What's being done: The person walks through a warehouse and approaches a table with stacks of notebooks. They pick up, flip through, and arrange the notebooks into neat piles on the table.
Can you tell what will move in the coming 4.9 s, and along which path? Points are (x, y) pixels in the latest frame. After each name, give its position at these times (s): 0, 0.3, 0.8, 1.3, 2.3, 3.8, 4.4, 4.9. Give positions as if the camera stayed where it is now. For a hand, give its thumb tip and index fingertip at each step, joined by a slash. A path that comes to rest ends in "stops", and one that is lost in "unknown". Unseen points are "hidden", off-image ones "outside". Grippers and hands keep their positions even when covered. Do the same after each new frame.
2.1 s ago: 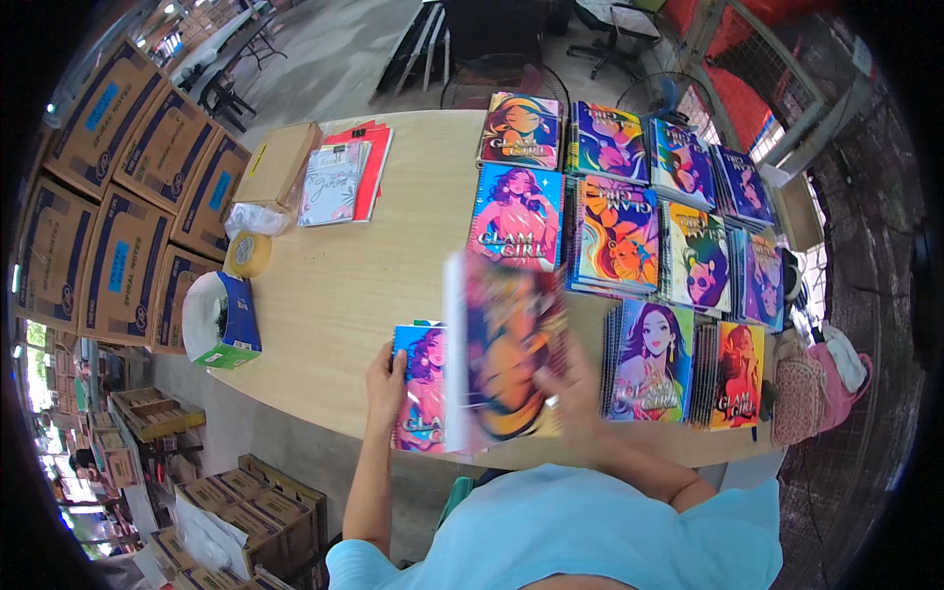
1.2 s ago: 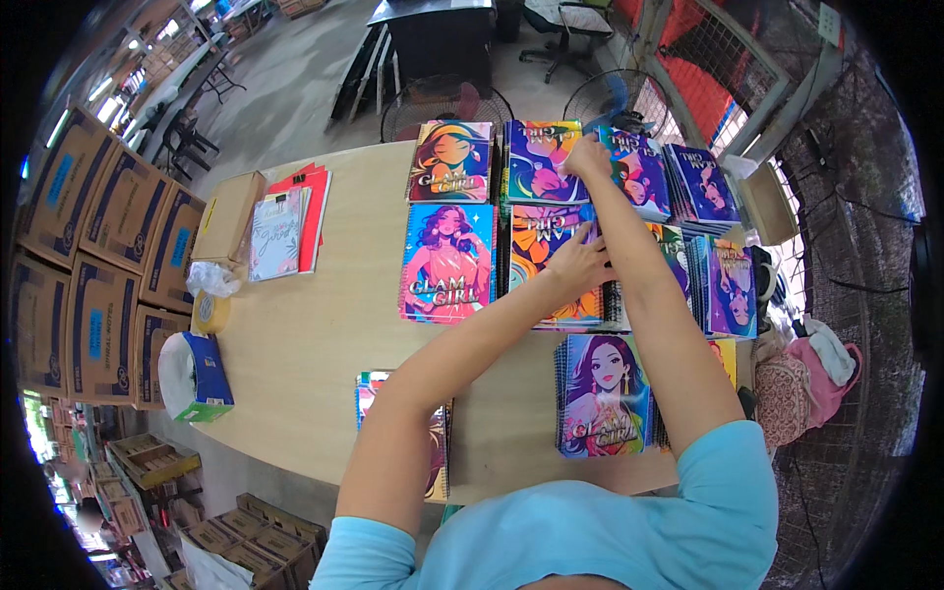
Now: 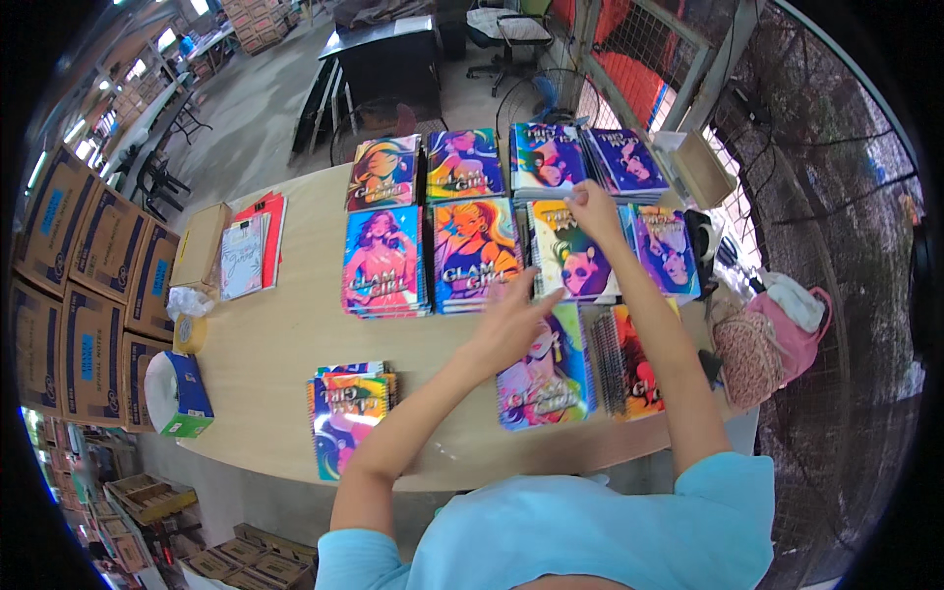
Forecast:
white notebook with woman in sunglasses: (571, 251) (568, 248) (418, 281) hidden hidden hidden hidden hidden
blue and purple notebook with woman in sunglasses: (549, 156) (553, 163) (608, 208) (353, 423) (383, 390) hidden hidden hidden
dark purple notebook with pink woman: (625, 159) (625, 159) (625, 159) (625, 159) (647, 148) (344, 415) hidden hidden
green and blue notebook with purple-haired woman: (543, 369) (543, 369) (543, 369) (543, 369) (543, 369) (544, 364) (346, 422) (338, 370)
red and yellow notebook: (640, 366) (640, 366) (640, 366) (640, 366) (640, 366) (656, 356) (377, 406) (344, 433)
left hand: (540, 325)/(562, 290) (616, 266)/(626, 252) (375, 263)/(381, 250) (327, 414)/(295, 379) (706, 264)/(717, 262) (519, 360)/(495, 343) (317, 427)/(314, 408) (317, 375)/(304, 349)
right hand: (565, 201)/(576, 193) (561, 166)/(595, 146) (639, 214)/(627, 182) (378, 439)/(388, 384) (667, 146)/(672, 130) (642, 366)/(662, 341) (475, 404)/(427, 402) (430, 326)/(413, 312)

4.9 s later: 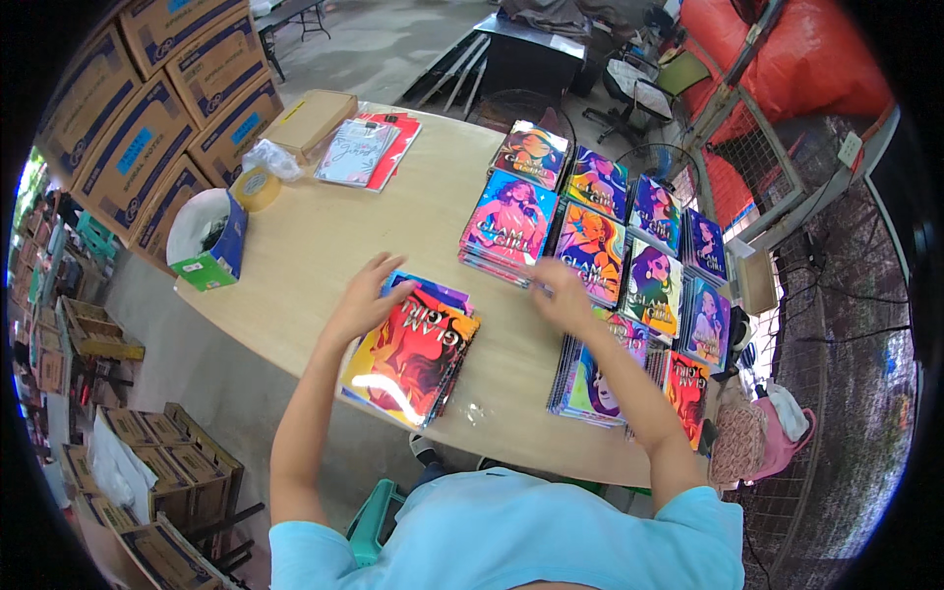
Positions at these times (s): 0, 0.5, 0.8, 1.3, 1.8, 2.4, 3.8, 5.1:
blue notebook with pink woman: (510, 218) (504, 220) (415, 260) (419, 295) hidden hidden hidden hidden
notebook with large orange face: (533, 153) (523, 154) (525, 103) (407, 354) (460, 306) (460, 306) hidden hidden
orange notebook with ponytail woman: (588, 251) (588, 251) (588, 251) (588, 251) (588, 251) (457, 285) hidden hidden
purple and yellow notebook with pink woman: (599, 183) (599, 183) (599, 183) (599, 183) (599, 183) (598, 160) (398, 349) hidden
blue and purple notebook with woman in sunglasses: (656, 212) (656, 212) (656, 212) (656, 212) (656, 212) hidden (646, 206) (424, 349)
white notebook with woman in sunglasses: (653, 286) (653, 286) (653, 286) (653, 286) (653, 286) (653, 286) (653, 241) hidden
left hand: (411, 287)/(401, 259) (483, 212)/(471, 200) (370, 262)/(364, 234) (367, 319)/(365, 310) (562, 262)/(542, 246) (410, 292)/(401, 260) (634, 269)/(628, 236) (690, 335)/(678, 317)
right hand: (535, 289)/(526, 272) (516, 158)/(491, 145) (560, 137)/(555, 121) (429, 337)/(476, 329) (589, 210)/(587, 195) (626, 194)/(622, 173) (642, 204)/(636, 200) (718, 279)/(715, 262)

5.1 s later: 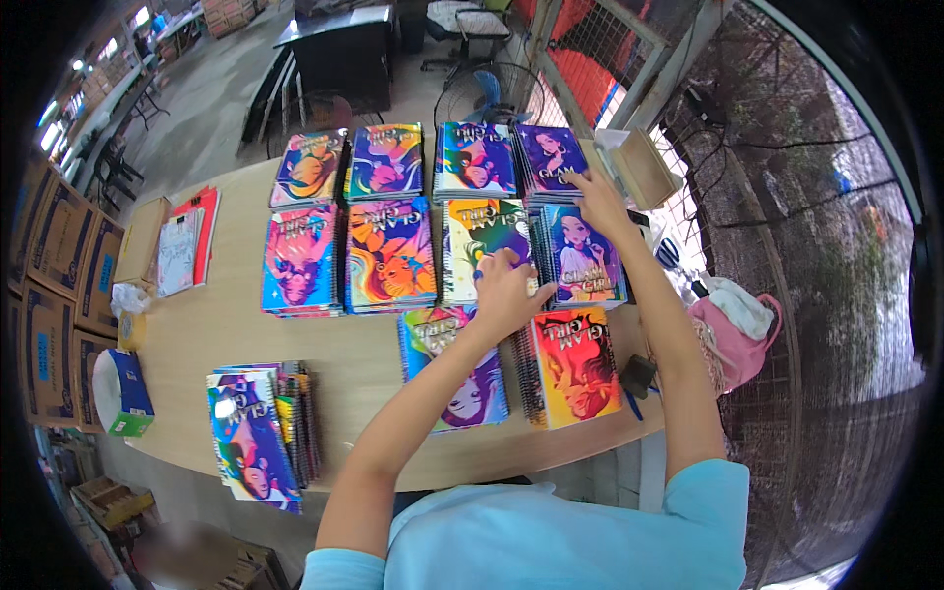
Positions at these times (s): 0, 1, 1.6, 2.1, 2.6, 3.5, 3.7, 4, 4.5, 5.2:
blue notebook with lavender woman: (583, 254) (253, 423) (209, 450) hidden hidden hidden hidden hidden hidden hidden
dark purple notebook with pink woman: (553, 159) (297, 400) (244, 432) stops
left hand: (552, 292)/(530, 274) (223, 422)/(212, 392) (260, 499)/(239, 470) (184, 397)/(166, 374) (458, 375)/(506, 366) (453, 358)/(500, 356) (460, 352)/(505, 351) (455, 349)/(500, 345) (453, 357)/(500, 352) (483, 392)/(533, 368)
right hand: (579, 198)/(568, 180) (337, 329)/(342, 313) (270, 338)/(289, 330) (312, 405)/(352, 371) (580, 361)/(599, 352) (680, 500)/(703, 481) (687, 548)/(709, 532) outside outside (597, 528)/(608, 519)

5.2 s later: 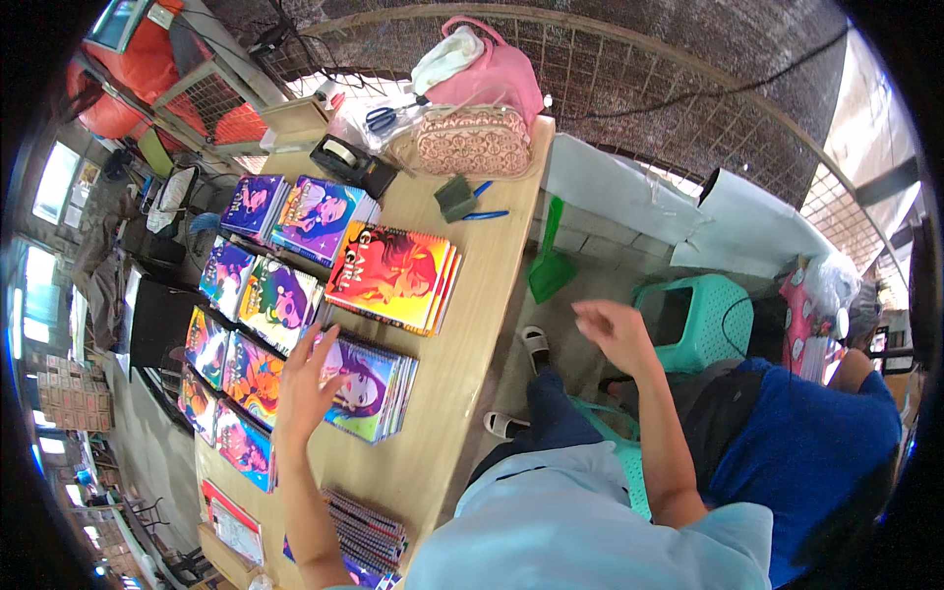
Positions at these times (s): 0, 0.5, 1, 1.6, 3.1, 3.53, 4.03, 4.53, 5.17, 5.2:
left hand: (341, 380)/(333, 330) (332, 393)/(283, 362) (351, 517)/(303, 524) outside (669, 581)/(668, 579) (723, 555)/(723, 553) (711, 446)/(710, 448) outside (484, 450)/(476, 403) (485, 446)/(478, 397)
right hand: (579, 327)/(581, 307) (382, 148)/(385, 142) (385, 119)/(389, 115) (439, 586)/(440, 589) (332, 328)/(329, 332) (309, 195)/(300, 194) (258, 225)/(249, 230) (317, 216)/(308, 215) (557, 324)/(545, 323) (592, 312)/(580, 310)

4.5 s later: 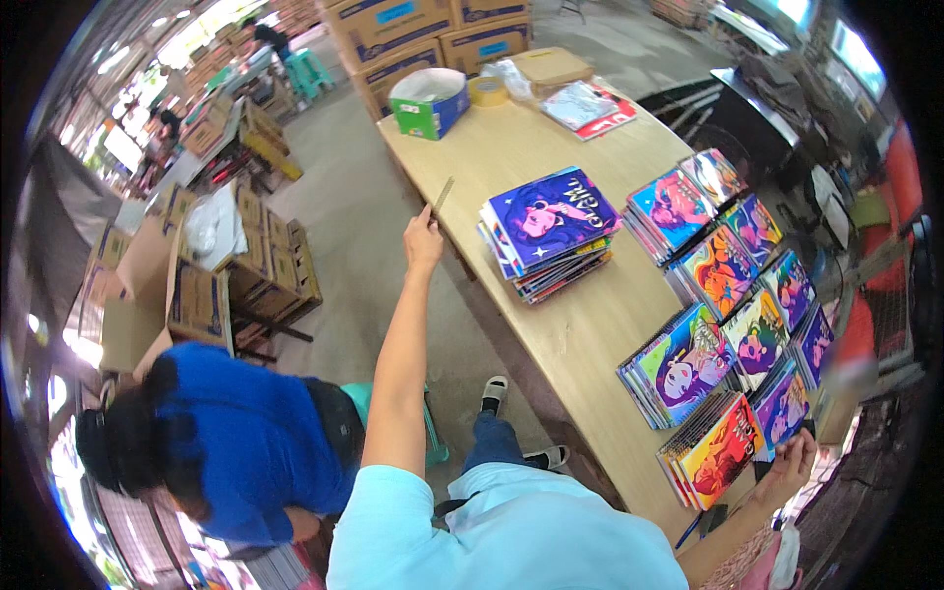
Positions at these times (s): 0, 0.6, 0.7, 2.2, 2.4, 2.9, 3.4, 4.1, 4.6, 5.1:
green and blue notebook with purple-haired woman: (684, 363) (684, 363) (684, 363) (684, 363) (684, 363) (677, 369) (680, 363) (676, 365) (661, 364) (638, 251)
red and yellow notebook: (720, 450) (720, 450) (720, 450) (720, 450) (720, 450) (720, 450) (714, 451) (722, 448) (724, 458) (775, 396)
left hand: (434, 225)/(429, 208) (569, 440)/(606, 457) (566, 437)/(604, 457) (593, 383)/(601, 369) (639, 309)/(637, 305) (668, 349)/(661, 328) (696, 386)/(708, 399) (691, 391)/(696, 397) (684, 398)/(697, 405) (614, 197)/(619, 183)
right hand: (799, 442)/(802, 433) (607, 542)/(610, 532) (587, 564)/(592, 555) (578, 514)/(606, 494) (699, 395)/(712, 396) (693, 382)/(687, 391) (726, 463)/(738, 472) (729, 456)/(746, 468) (730, 465)/(750, 461) (781, 420)/(807, 420)

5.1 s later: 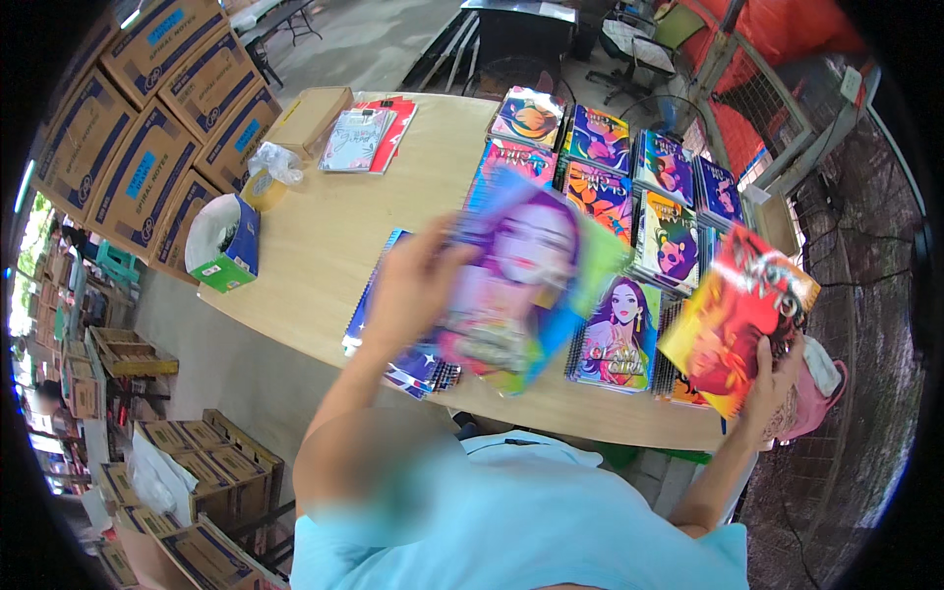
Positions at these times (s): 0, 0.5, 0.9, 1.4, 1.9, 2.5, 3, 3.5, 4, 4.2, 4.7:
red and yellow notebook: (737, 320) (406, 303) (416, 287) (416, 287) hidden hidden hidden hidden hidden hidden hidden
blue notebook with pink woman: (515, 165) (515, 165) (510, 176) (494, 143) (381, 245) (381, 245) (381, 245) (381, 245) (381, 245) hidden hidden
notebook with large orange face: (528, 117) (528, 117) (525, 111) (541, 104) (419, 281) stops
orange notebook with ponytail woman: (597, 199) (597, 199) (597, 199) (597, 199) (597, 199) (591, 208) (534, 189) (529, 259) (556, 243) (553, 252) (567, 265)
purple and yellow notebook with pink woman: (599, 139) (599, 139) (599, 139) (599, 139) (599, 139) (596, 135) (649, 124) (686, 190) (668, 327) (693, 313) (693, 313)
notebook with blue and pink back cover: hidden hidden hidden hidden hidden hidden (613, 177) (574, 290) (549, 302) (549, 302) (553, 308)
left hand: (468, 256)/(462, 230) (378, 289)/(360, 259) (520, 201)/(539, 199) (507, 155)/(523, 145) (350, 256)/(355, 253) (602, 227)/(627, 217) (547, 176)/(559, 167) (566, 251)/(569, 236) (577, 243)/(585, 245) (576, 247)/(584, 250) (581, 258)/(594, 256)
right hand: (756, 338)/(778, 315) (439, 316)/(479, 274) (543, 133)/(560, 121) (560, 96)/(571, 93) (459, 289)/(500, 253) (613, 158)/(625, 147) (657, 129)/(665, 118) (705, 212)/(727, 204) (689, 337)/(705, 317) (631, 311)/(643, 292) (590, 292)/(592, 287)

